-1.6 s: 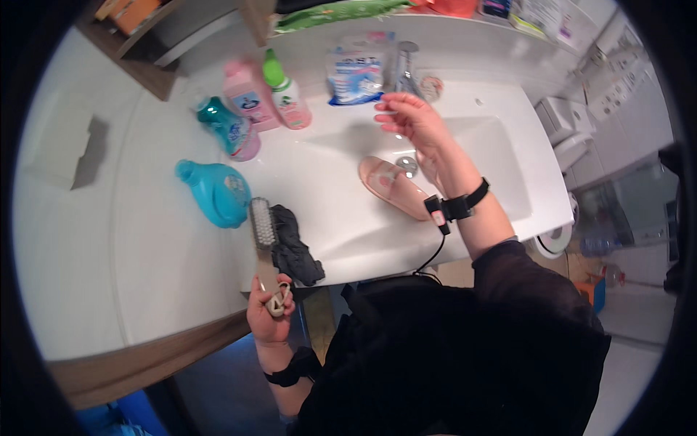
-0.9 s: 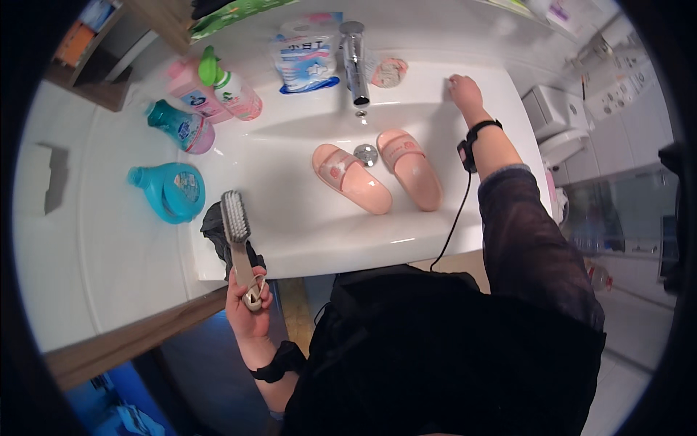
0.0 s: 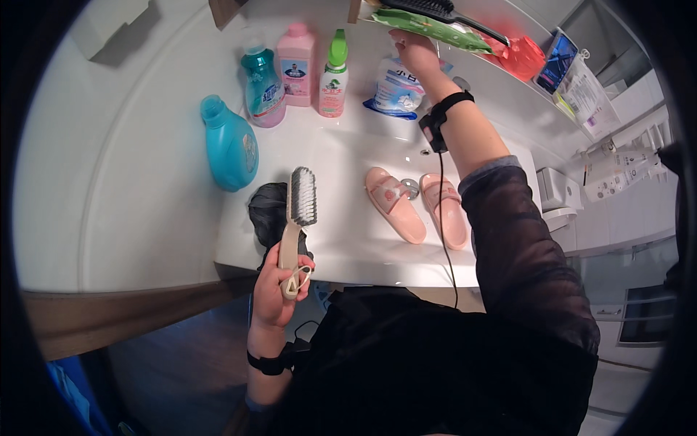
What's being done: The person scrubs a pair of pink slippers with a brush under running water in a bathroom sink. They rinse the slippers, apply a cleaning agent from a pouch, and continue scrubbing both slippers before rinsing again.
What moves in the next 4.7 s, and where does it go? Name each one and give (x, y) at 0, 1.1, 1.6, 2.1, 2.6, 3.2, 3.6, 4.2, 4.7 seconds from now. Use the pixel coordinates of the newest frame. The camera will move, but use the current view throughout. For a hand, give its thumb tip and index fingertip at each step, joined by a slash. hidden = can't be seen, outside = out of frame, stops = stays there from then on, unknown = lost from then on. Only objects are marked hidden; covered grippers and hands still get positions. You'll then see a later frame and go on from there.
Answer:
beige scrub brush: (295, 227) (291, 223) (286, 224) (283, 228) (287, 231) (291, 233) (295, 231) (350, 197) (333, 237)
left hand: (288, 270)/(295, 238) (286, 264)/(290, 234) (282, 265)/(286, 235) (280, 270)/(284, 240) (283, 273)/(286, 242) (287, 276)/(291, 246) (286, 267)/(293, 242) (336, 237)/(341, 216) (326, 276)/(327, 251)
right hand: (399, 45)/(392, 35) (396, 49)/(400, 38) (401, 39)/(397, 30) (396, 53)/(397, 41) (402, 49)/(403, 42) (402, 44)/(398, 36) (378, 64)/(394, 48) (457, 211)/(466, 202) (450, 207)/(446, 206)

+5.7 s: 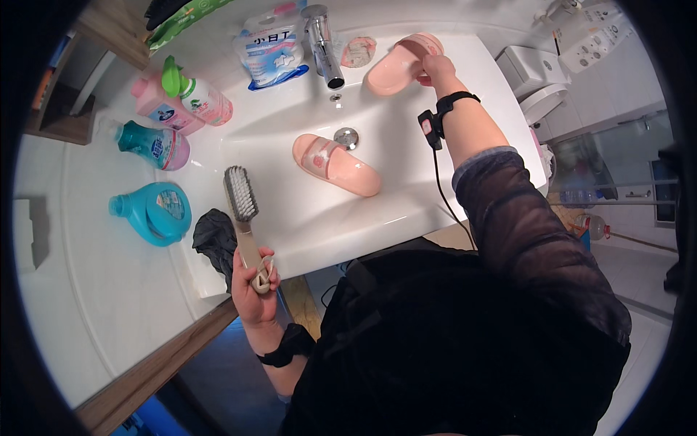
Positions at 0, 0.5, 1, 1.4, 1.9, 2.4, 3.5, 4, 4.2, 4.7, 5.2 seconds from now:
beige scrub brush: (245, 226) (309, 181) (375, 148) (348, 149) (348, 154) (350, 148) (396, 134) (420, 149) (410, 155) (394, 160) (353, 185)
pink slipper: (337, 166) (337, 166) (337, 166) (337, 166) (333, 162) (329, 154) (333, 149) (298, 163) (284, 181) (269, 199) (262, 209)
left hand: (251, 267)/(250, 241) (324, 207)/(316, 192) (391, 175)/(374, 167) (320, 172)/(325, 172) (315, 157)/(326, 148) (313, 151)/(323, 141) (317, 137)/(323, 132) (259, 158)/(266, 148) (237, 181)/(240, 168) (225, 199)/(231, 182) (220, 207)/(224, 191)
right hand: (426, 60)/(426, 65) (365, 127)/(359, 132) (380, 156)/(368, 138) (358, 149)/(336, 138) (359, 160)/(342, 152) (354, 157)/(340, 143) (401, 140)/(389, 127) (429, 150)/(408, 142) (425, 158)/(402, 154) (404, 163)/(385, 158) (363, 182)/(340, 186)

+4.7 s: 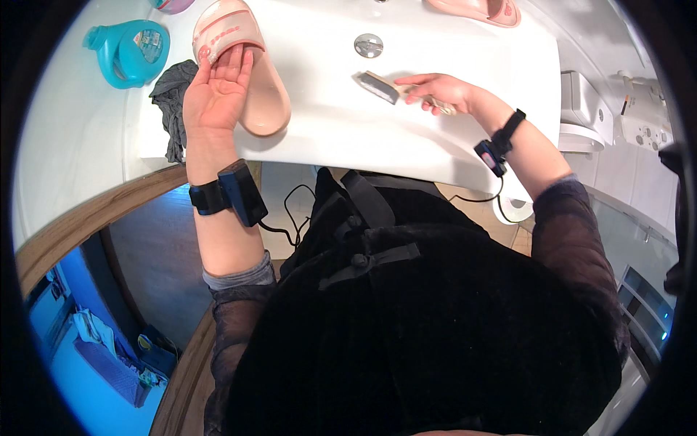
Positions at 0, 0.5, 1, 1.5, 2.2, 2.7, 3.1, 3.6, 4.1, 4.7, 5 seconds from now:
beige scrub brush: (402, 94) (346, 97) (424, 87) (393, 102) (378, 100) (374, 89) (366, 70) (350, 62) (358, 73) (353, 63) (357, 81)
pink slipper: (244, 68) (224, 76) (308, 58) (355, 69) (345, 63) (343, 67) (340, 69) stops
left hand: (201, 59)/(216, 43) (191, 65)/(203, 49) (267, 43)/(281, 33) (318, 57)/(331, 52) (330, 73)/(311, 48) (330, 83)/(321, 51) (330, 83)/(322, 55) (331, 86)/(314, 71) (325, 75)/(321, 58) (310, 65)/(317, 65) (311, 69)/(317, 66)
right hand: (412, 101)/(394, 87) (359, 100)/(333, 93) (443, 91)/(419, 76) (398, 111)/(380, 92) (375, 107)/(360, 89) (381, 101)/(362, 88) (372, 76)/(360, 61) (349, 72)/(343, 61) (356, 88)/(348, 73) (355, 74)/(345, 59) (360, 85)/(347, 70)

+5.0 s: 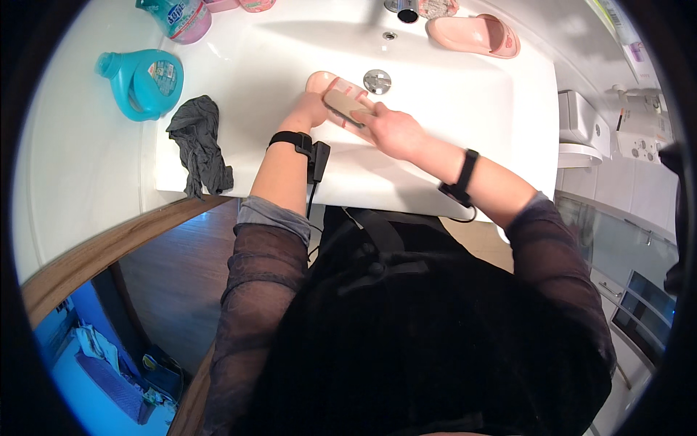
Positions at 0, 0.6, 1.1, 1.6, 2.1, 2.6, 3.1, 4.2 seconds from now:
beige scrub brush: (368, 120) (373, 108) (393, 121) (382, 124) (386, 83) (386, 101) (379, 91) (389, 95)
pink slipper: (350, 110) (351, 113) (363, 125) (348, 96) (332, 84) (342, 71) hidden (319, 69)
left hand: (322, 105)/(327, 102) (324, 104)/(328, 100) (348, 108)/(344, 108) (340, 101)/(341, 95) (330, 97)/(323, 80) (309, 83)/(318, 73) unknown
right hand: (371, 124)/(358, 109) (375, 117)/(362, 101) (399, 131)/(382, 112) (389, 136)/(375, 116) (382, 98)/(370, 78) (390, 117)/(378, 94) (381, 109)/(369, 88) (391, 102)/(376, 85)

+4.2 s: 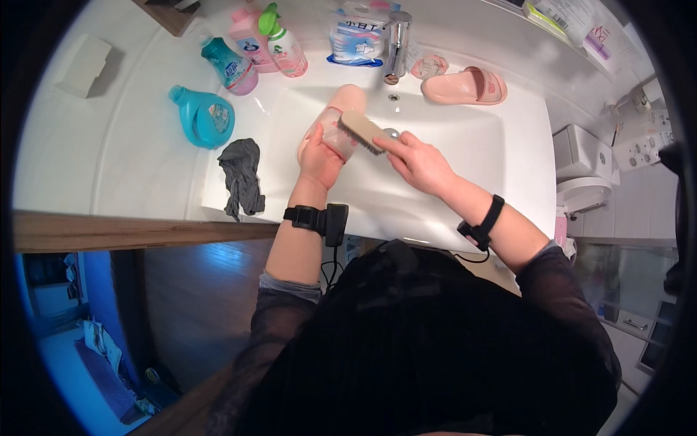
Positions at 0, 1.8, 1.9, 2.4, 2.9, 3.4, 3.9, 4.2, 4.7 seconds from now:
beige scrub brush: (384, 144) (368, 142) (368, 148) (364, 148) (358, 152) (356, 155) (359, 153) (366, 150) (371, 149)
pink slipper: (335, 125) (350, 133) (349, 140) (346, 141) (339, 145) (339, 148) (341, 146) (347, 145) (353, 138)
left hand: (318, 124)/(340, 115) (332, 126)/(342, 125) (332, 130)/(342, 129) (333, 134)/(338, 131) (326, 137)/(333, 134) (323, 139)/(332, 137) (324, 138)/(335, 136) (336, 135)/(344, 132) (316, 130)/(345, 124)
right hand: (386, 149)/(374, 136) (470, 70)/(469, 37) (523, 21)/outside outside unknown

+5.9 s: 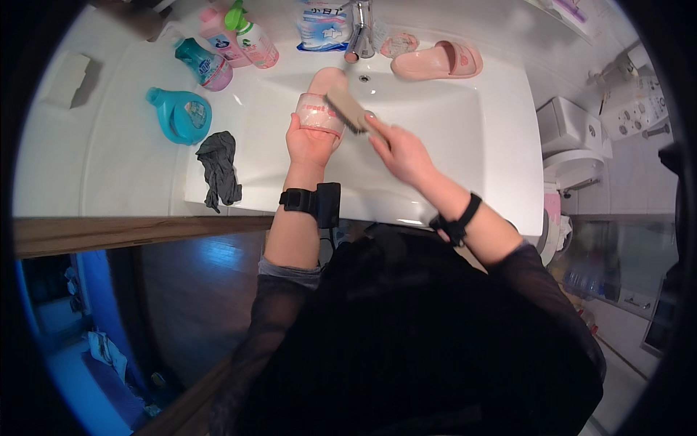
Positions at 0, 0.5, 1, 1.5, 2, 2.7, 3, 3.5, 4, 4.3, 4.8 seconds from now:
beige scrub brush: (366, 125) (352, 120) (363, 121) (369, 110) (352, 129) (378, 122) (397, 119) (349, 119) (361, 131) (366, 124) (392, 126)
pink slipper: (322, 107) (330, 113) (315, 112) (310, 131) (319, 131) (327, 136) (319, 133) (321, 131) (326, 124) (323, 125) (321, 138)
left hand: (295, 114)/(319, 98) (311, 108)/(328, 99) (329, 116)/(327, 106) (329, 138)/(327, 128) (327, 138)/(326, 131) (324, 143)/(327, 138) (315, 136)/(318, 127) (312, 125)/(319, 122) (293, 110)/(310, 112) (296, 117)/(309, 115) (328, 144)/(329, 135)
right hand: (365, 139)/(359, 117) (362, 139)/(356, 113) (366, 134)/(360, 115) (374, 118)/(370, 103) (362, 140)/(352, 122) (394, 134)/(379, 115) (404, 131)/(382, 115) (386, 134)/(362, 116) (397, 138)/(368, 135) (400, 136)/(372, 130) (406, 141)/(394, 121)

